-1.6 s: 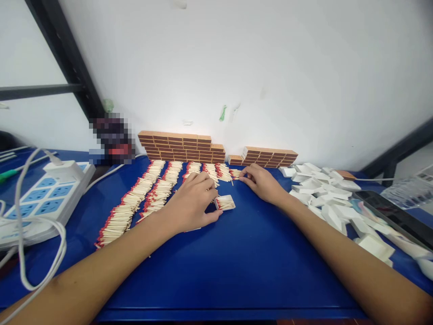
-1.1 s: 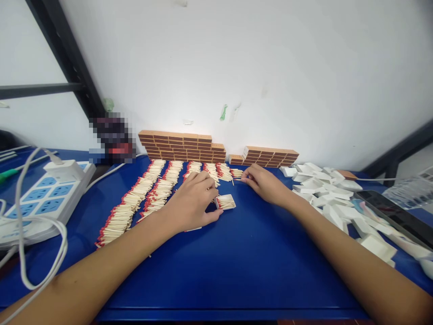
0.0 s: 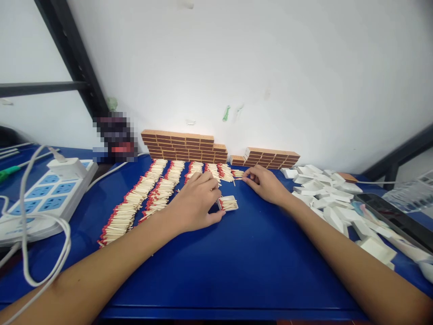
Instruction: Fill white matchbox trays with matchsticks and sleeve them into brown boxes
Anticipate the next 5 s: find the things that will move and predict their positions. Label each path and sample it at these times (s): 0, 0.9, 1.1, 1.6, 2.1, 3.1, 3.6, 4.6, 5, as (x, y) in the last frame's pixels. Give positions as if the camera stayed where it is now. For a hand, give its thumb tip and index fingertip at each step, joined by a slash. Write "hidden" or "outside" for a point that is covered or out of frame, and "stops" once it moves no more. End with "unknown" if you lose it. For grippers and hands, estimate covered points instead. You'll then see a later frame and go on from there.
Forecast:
red-tipped matchsticks: hidden hidden (239, 176) (238, 178) (232, 191) hidden hidden hidden hidden
red-tipped matchsticks: hidden hidden hidden hidden hidden (239, 175) (239, 175) (229, 195) hidden
right hand: (244, 178)/(244, 180) (235, 188)/(233, 193) (244, 178)/(240, 176) (244, 179)/(243, 181) (240, 188)/(241, 192) (243, 179)/(239, 177) (243, 178)/(237, 176) (237, 192)/(239, 196) (236, 196)/(236, 198)

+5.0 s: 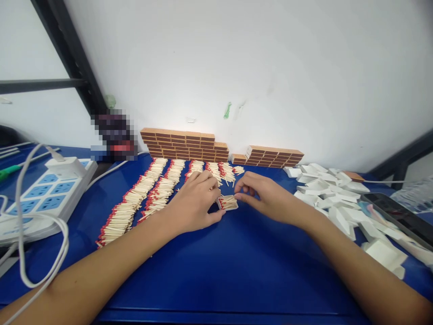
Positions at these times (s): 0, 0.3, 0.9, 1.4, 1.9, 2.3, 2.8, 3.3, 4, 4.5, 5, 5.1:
right hand: (237, 195)/(237, 197) (236, 199)/(239, 203) (235, 200)/(236, 205) (237, 199)/(240, 205) (236, 198)/(233, 203) (235, 197)/(233, 198) (235, 199)/(236, 202) (227, 207)/(229, 212) (246, 175)/(240, 173) (246, 177)/(247, 179) (245, 183)/(247, 185) (246, 183)/(248, 185)

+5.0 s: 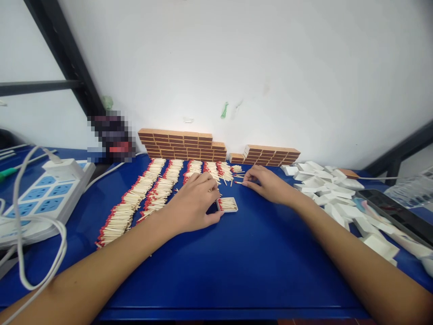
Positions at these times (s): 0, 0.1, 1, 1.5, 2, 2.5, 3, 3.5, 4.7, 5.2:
red-tipped matchsticks: (239, 177) (239, 177) (239, 177) (238, 178) (244, 182) (242, 186) (226, 199) hidden hidden hidden
right hand: (243, 182)/(245, 184) (244, 182)/(246, 184) (238, 183)/(237, 184) (243, 178)/(245, 179) (249, 179)/(251, 182) (242, 183)/(245, 188) (232, 199)/(231, 204) stops

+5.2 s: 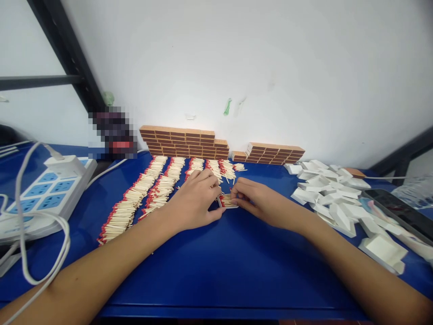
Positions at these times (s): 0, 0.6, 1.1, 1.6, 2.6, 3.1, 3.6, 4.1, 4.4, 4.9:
red-tipped matchsticks: hidden hidden hidden hidden (236, 182) (239, 182) (246, 184) (248, 184) stops
right hand: (234, 199)/(236, 204) (233, 194)/(236, 195) (231, 199)/(234, 203) (231, 201)/(233, 205) (241, 183)/(234, 181) (239, 182)/(246, 185) (248, 184)/(252, 187) (249, 180)/(251, 182) (252, 181)/(254, 184) (256, 177)/(248, 178)

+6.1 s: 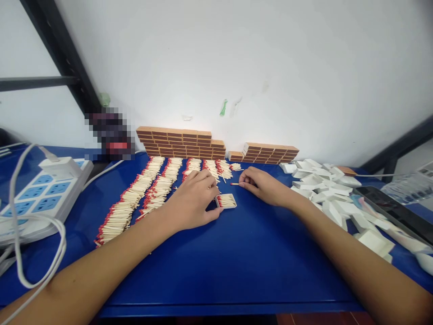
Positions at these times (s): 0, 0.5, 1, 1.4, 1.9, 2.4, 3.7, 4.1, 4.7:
white matchbox tray: (227, 201) (226, 200) (226, 202) (229, 208) (230, 210) (230, 208) (225, 189) (228, 184) (231, 178)
brown matchbox sleeve: (217, 142) (217, 142) (217, 142) (217, 142) (216, 141) (249, 186) (243, 186) (245, 181) (246, 173)
red-tipped matchsticks: (235, 184) (227, 194) hidden hidden hidden hidden hidden hidden hidden
left hand: (222, 207)/(216, 201) (222, 206)/(216, 200) (221, 206)/(217, 199) (224, 215)/(219, 205) (226, 218)/(219, 206) (227, 216)/(220, 204) (222, 198)/(219, 186) (225, 191)/(232, 181) (225, 186)/(236, 177)
right hand: (241, 183)/(242, 185) (236, 192)/(237, 198) (236, 186)/(238, 190) (234, 153)/(236, 151) (220, 142)/(219, 143) (251, 192)/(253, 184) (244, 197)/(239, 183) (246, 191)/(239, 177) (248, 180)/(237, 167)

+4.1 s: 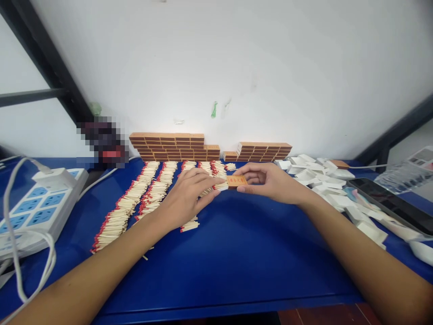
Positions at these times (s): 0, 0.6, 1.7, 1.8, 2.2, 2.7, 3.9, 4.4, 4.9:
brown matchbox sleeve: (236, 181) (236, 174) (232, 177) (232, 176) (226, 180) (227, 178) (223, 178) (230, 148) (224, 147)
left hand: (219, 192)/(225, 182) (218, 187)/(228, 178) (222, 186)/(217, 170) (221, 181)/(217, 172) (217, 176)/(219, 179) (216, 173)/(221, 175) (221, 180)/(221, 174) (208, 179)/(210, 174) (204, 178)/(208, 174)
right hand: (239, 191)/(232, 177) (239, 181)/(230, 168) (235, 181)/(224, 168) (235, 182)/(224, 168) (229, 188)/(221, 173) (228, 183)/(220, 167) (227, 189)/(214, 174) (233, 151)/(233, 154) (224, 148)/(224, 146)

